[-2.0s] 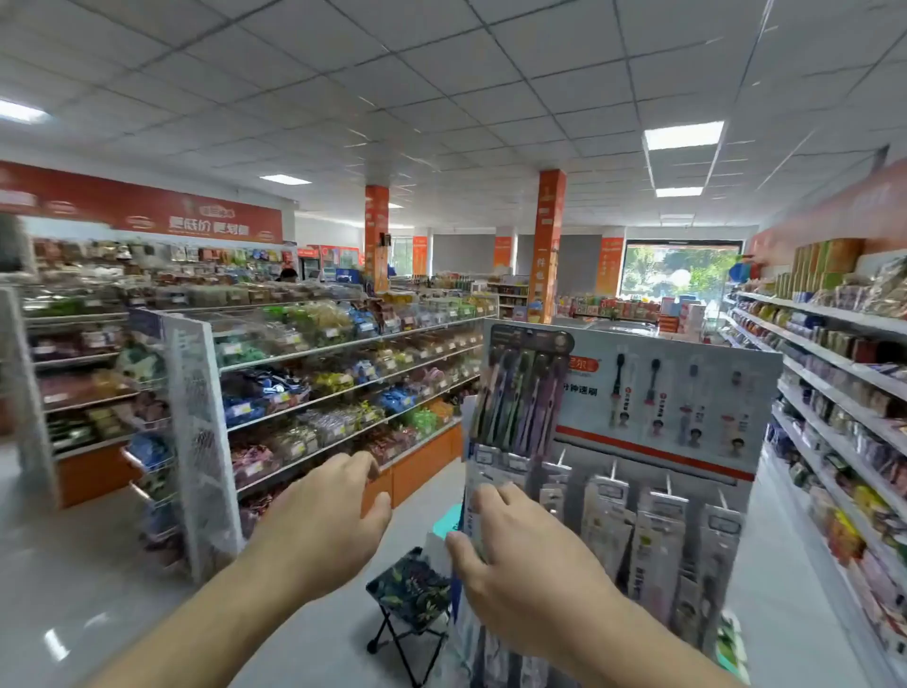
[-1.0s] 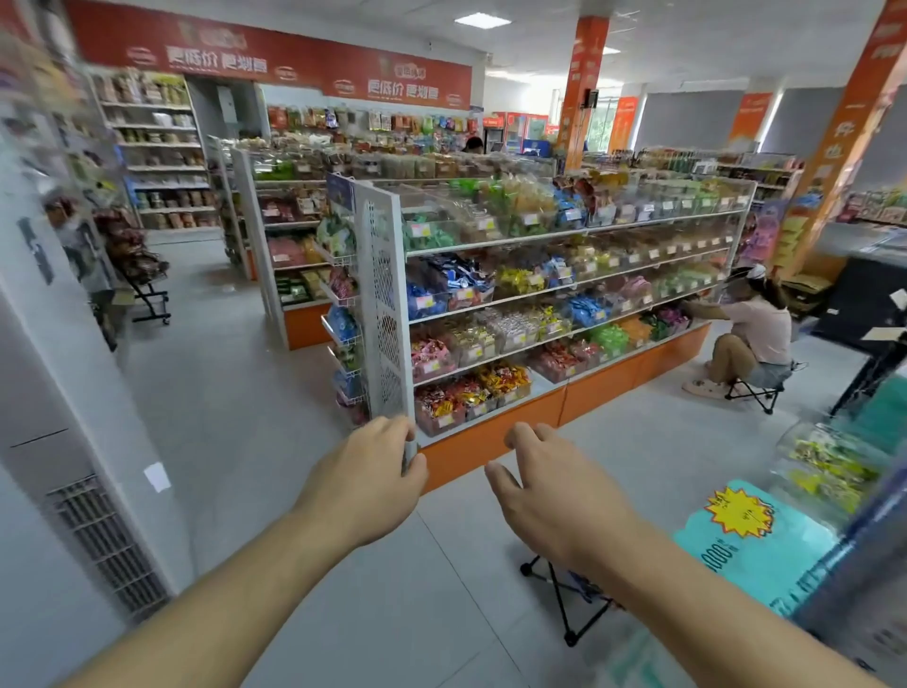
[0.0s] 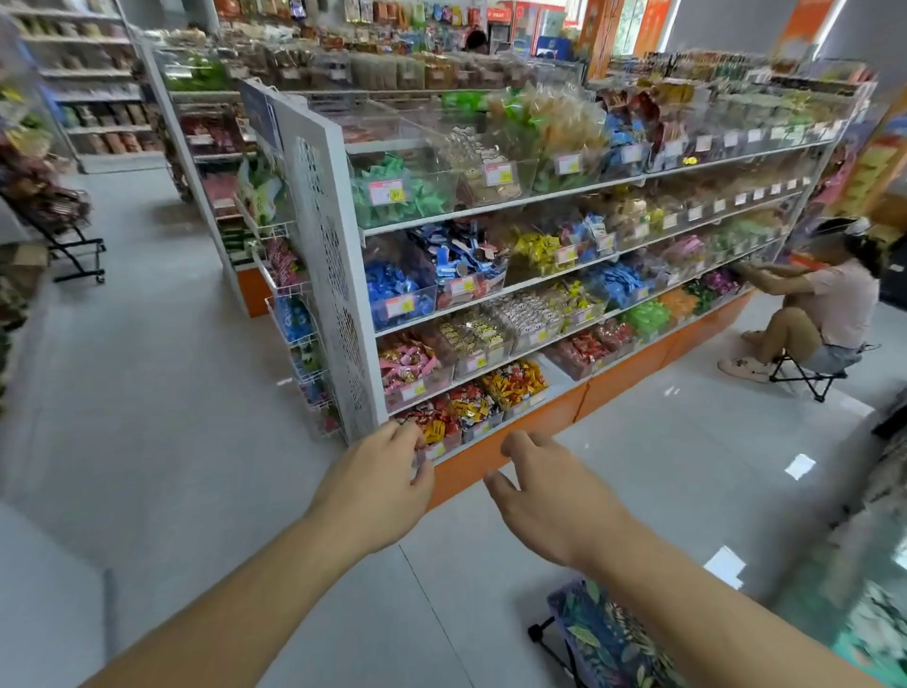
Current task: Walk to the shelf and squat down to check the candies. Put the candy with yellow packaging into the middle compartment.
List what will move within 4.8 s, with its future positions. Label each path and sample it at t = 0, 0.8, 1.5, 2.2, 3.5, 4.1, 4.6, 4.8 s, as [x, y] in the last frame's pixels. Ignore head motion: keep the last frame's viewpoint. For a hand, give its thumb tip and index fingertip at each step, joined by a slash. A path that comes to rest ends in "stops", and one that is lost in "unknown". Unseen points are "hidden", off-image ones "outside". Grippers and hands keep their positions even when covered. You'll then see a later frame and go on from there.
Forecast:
yellow wrapped candy: hidden hidden hidden hidden hidden [496, 406] [500, 393] [501, 389]
left hand: [431, 450]/[426, 443] [477, 311]/[474, 309] [480, 315]/[478, 316] [486, 408]/[483, 405] [496, 414]/[494, 409] [487, 416]/[487, 413] [470, 415]/[474, 407] [469, 417]/[471, 408]
right hand: [489, 463]/[502, 453] [495, 306]/[503, 310] [497, 319]/[495, 319] [496, 405]/[490, 398] [509, 403]/[502, 395] [508, 404]/[501, 399] [492, 406]/[485, 406] [492, 406]/[484, 406]

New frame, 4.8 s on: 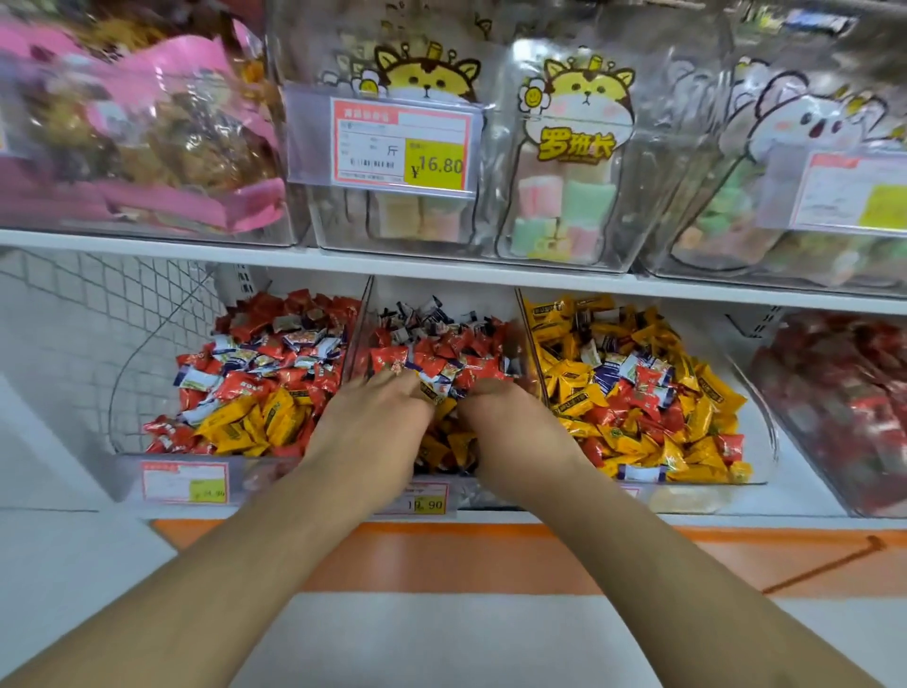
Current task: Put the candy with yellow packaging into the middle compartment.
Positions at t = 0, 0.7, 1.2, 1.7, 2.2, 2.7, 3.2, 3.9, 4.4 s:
yellow wrapped candy: [465, 421] [499, 390] [583, 390] hidden hidden hidden hidden hidden hidden
yellow wrapped candy: [544, 398] [603, 349] [644, 388] hidden hidden hidden hidden hidden hidden
small bunch of yellow wrapped candies: hidden hidden [420, 394] [420, 394] [387, 391] [449, 368] hidden hidden hidden
yellow wrapped candy: hidden hidden hidden hidden hidden [430, 414] [430, 414] [424, 416] [503, 363]
left hand: [398, 439]/[427, 418] [493, 414]/[489, 383] [583, 423]/[572, 384] [355, 397]/[369, 364] [333, 406]/[343, 346] [344, 411]/[355, 354] [383, 409]/[408, 375] [337, 422]/[348, 356] [339, 429]/[347, 356]
right hand: [500, 446]/[473, 433] [591, 354]/[614, 362] [611, 391]/[624, 380] [507, 398]/[508, 358] [383, 405]/[404, 407] [437, 377]/[443, 354] [598, 372]/[630, 337] [450, 434]/[433, 416] [506, 380]/[501, 351]

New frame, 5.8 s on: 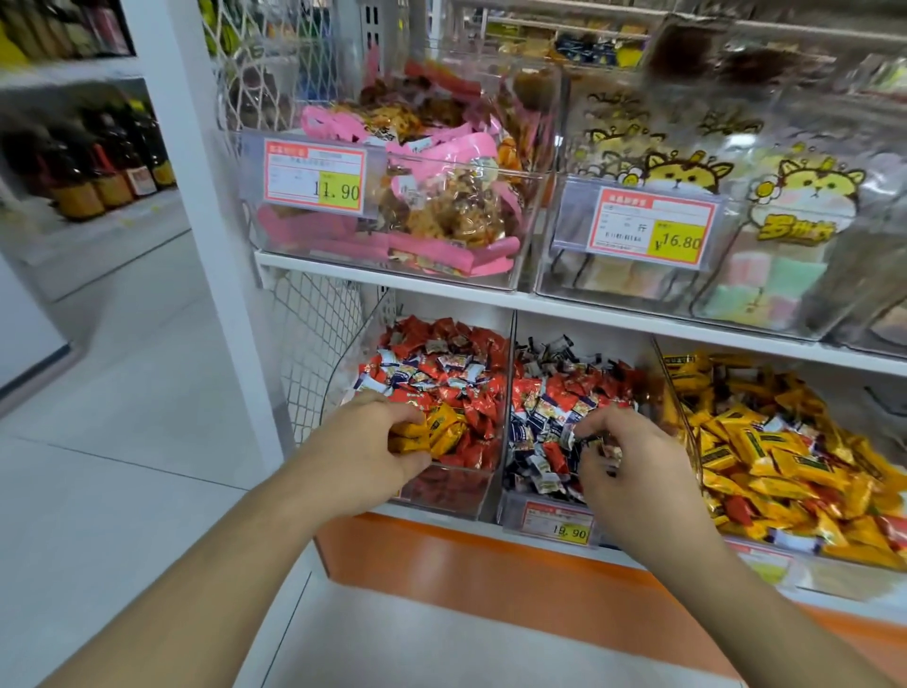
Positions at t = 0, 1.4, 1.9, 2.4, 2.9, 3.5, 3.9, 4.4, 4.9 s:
yellow wrapped candy: [410, 434] [759, 417] hidden hidden hidden hidden hidden hidden hidden
yellow wrapped candy: hidden [449, 421] [434, 407] [420, 408] [625, 430] hidden hidden hidden hidden
left hand: [432, 452]/[425, 414] [583, 445]/[592, 435] [431, 415]/[433, 387] [422, 416]/[409, 395] [615, 435]/[591, 437] [571, 436]/[593, 428] [451, 432]/[423, 409] [445, 430]/[443, 395] [461, 403]/[452, 412]
right hand: [591, 455]/[576, 440] [760, 426]/[779, 411] [720, 451]/[709, 428] [635, 457]/[619, 435] [590, 474]/[608, 442] [761, 448]/[756, 412] [656, 440]/[642, 411] [628, 452]/[613, 427] [629, 460]/[612, 444]

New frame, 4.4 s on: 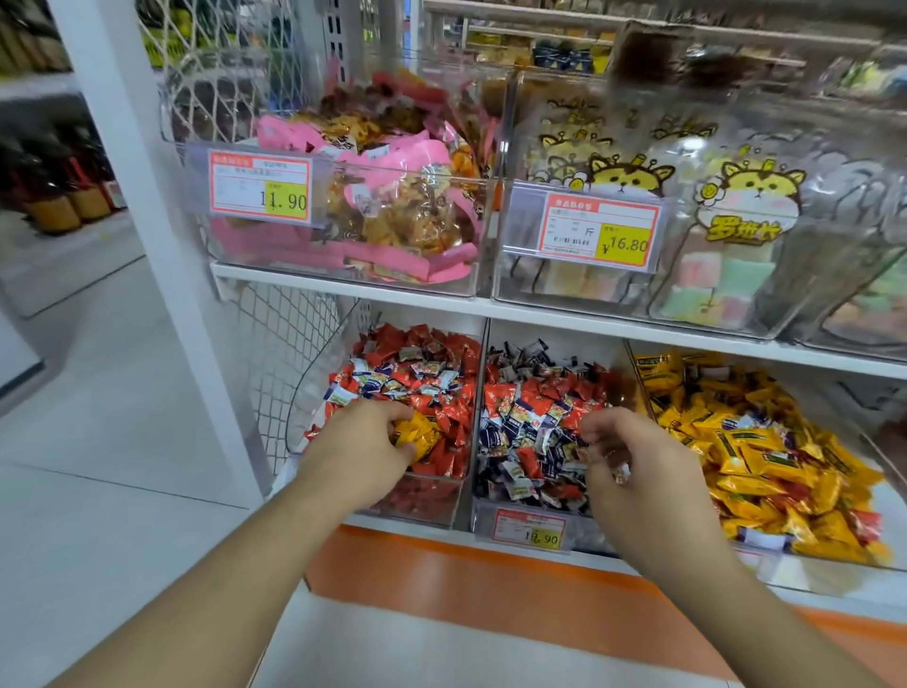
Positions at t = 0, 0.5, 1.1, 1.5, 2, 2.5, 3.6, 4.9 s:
yellow wrapped candy: [417, 433] [408, 419] [605, 421] [717, 435] hidden hidden hidden hidden
yellow wrapped candy: hidden [426, 441] [562, 450] [590, 464] [588, 446] [730, 441] hidden hidden
yellow wrapped candy: hidden hidden hidden [428, 428] [428, 428] [428, 428] [422, 440] [630, 446]
left hand: [415, 438]/[414, 403] [428, 411]/[418, 420] [571, 416]/[568, 418] [588, 437]/[581, 433] [595, 448]/[573, 416] [401, 412]/[419, 392] [441, 451]/[424, 439] [642, 457]/[626, 441]
right hand: [596, 455]/[580, 431] [597, 463]/[578, 447] [618, 450]/[623, 441] [699, 448]/[706, 408] [599, 463]/[598, 447] [727, 470]/[722, 425] [627, 464]/[614, 435] [729, 440]/[763, 398]

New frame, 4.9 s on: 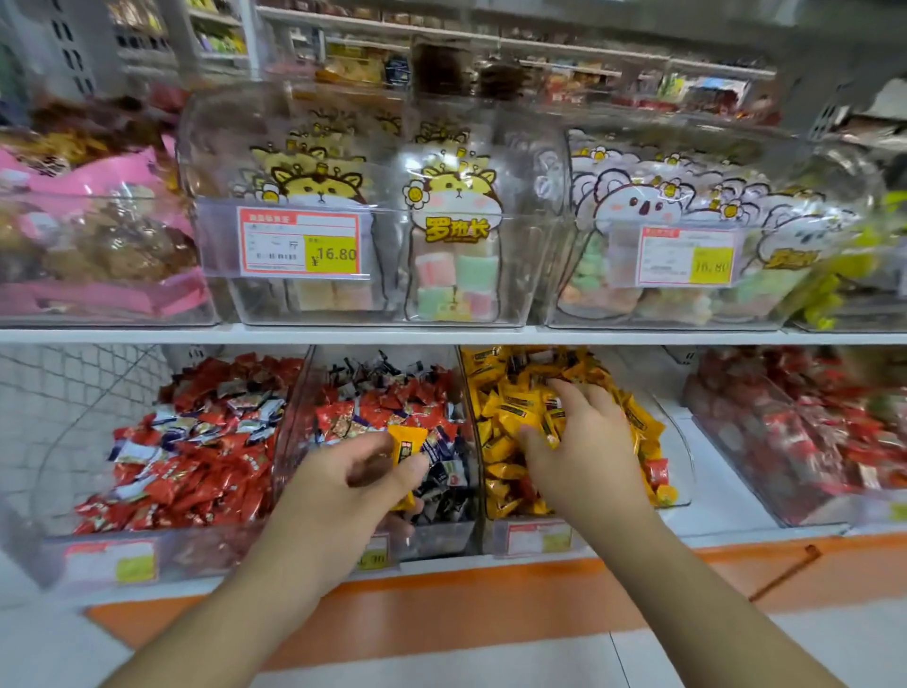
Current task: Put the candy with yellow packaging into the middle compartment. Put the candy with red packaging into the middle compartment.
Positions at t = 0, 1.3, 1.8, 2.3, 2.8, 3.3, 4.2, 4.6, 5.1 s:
left hand: [422, 462]/[403, 449] [440, 527]/[461, 509] [543, 472]/[552, 448] [528, 470]/[528, 453] [521, 475]/[520, 459] [530, 463]/[531, 436] [262, 468]/[265, 416] [521, 483]/[538, 449] [572, 452]/[570, 411]
right hand: [523, 424]/[553, 378] [594, 440]/[572, 407] [550, 469]/[543, 439] [589, 451]/[582, 434] [529, 488]/[523, 480] [525, 450]/[527, 451] [454, 458]/[439, 462] [633, 451]/[613, 444] [616, 471]/[604, 427]

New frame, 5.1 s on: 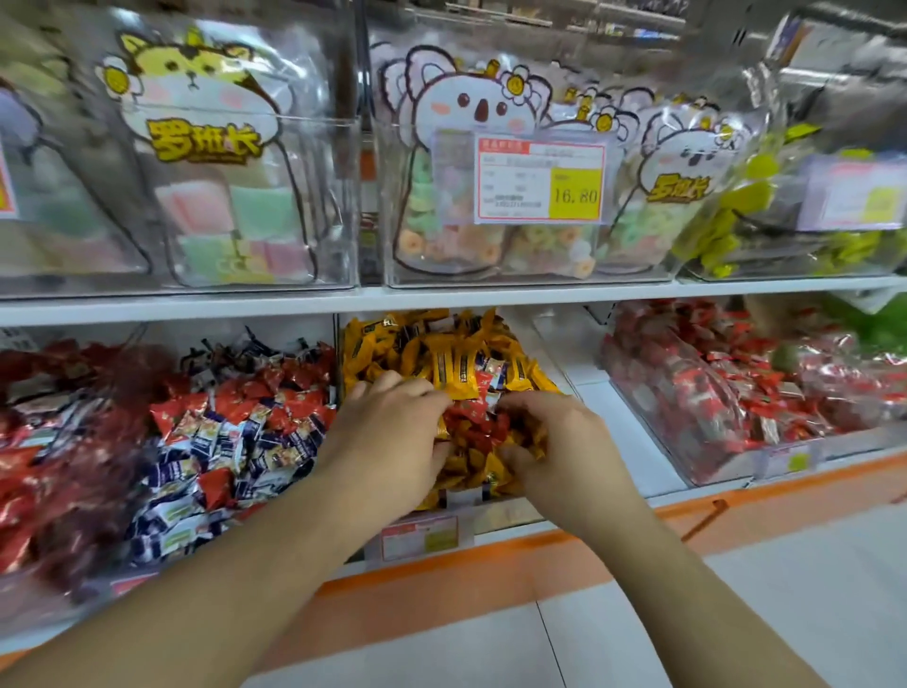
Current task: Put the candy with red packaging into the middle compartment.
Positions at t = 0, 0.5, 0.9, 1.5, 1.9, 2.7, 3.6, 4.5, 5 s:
small bunch of red wrapped candies: [475, 423] [487, 432] [481, 429] [415, 424] [165, 460] hidden hidden hidden hidden
red wrapped candy: hidden hidden hidden hidden hidden hidden hidden [294, 434] outside
red wrapped candy: hidden hidden hidden hidden hidden hidden [469, 416] [376, 429] outside
left hand: [458, 433]/[459, 386] [489, 438]/[491, 411] [480, 426]/[484, 411] [397, 428]/[401, 412] [190, 491]/[176, 471] [60, 496]/[100, 442] [457, 431]/[457, 416] [305, 441]/[316, 418] outside
right hand: [510, 450]/[497, 401] [520, 443]/[490, 416] [513, 432]/[492, 431] [442, 403]/[435, 410] [210, 440]/[205, 443] [353, 406]/[324, 397] [478, 429]/[471, 411] [399, 427]/[387, 415] [11, 443]/outside

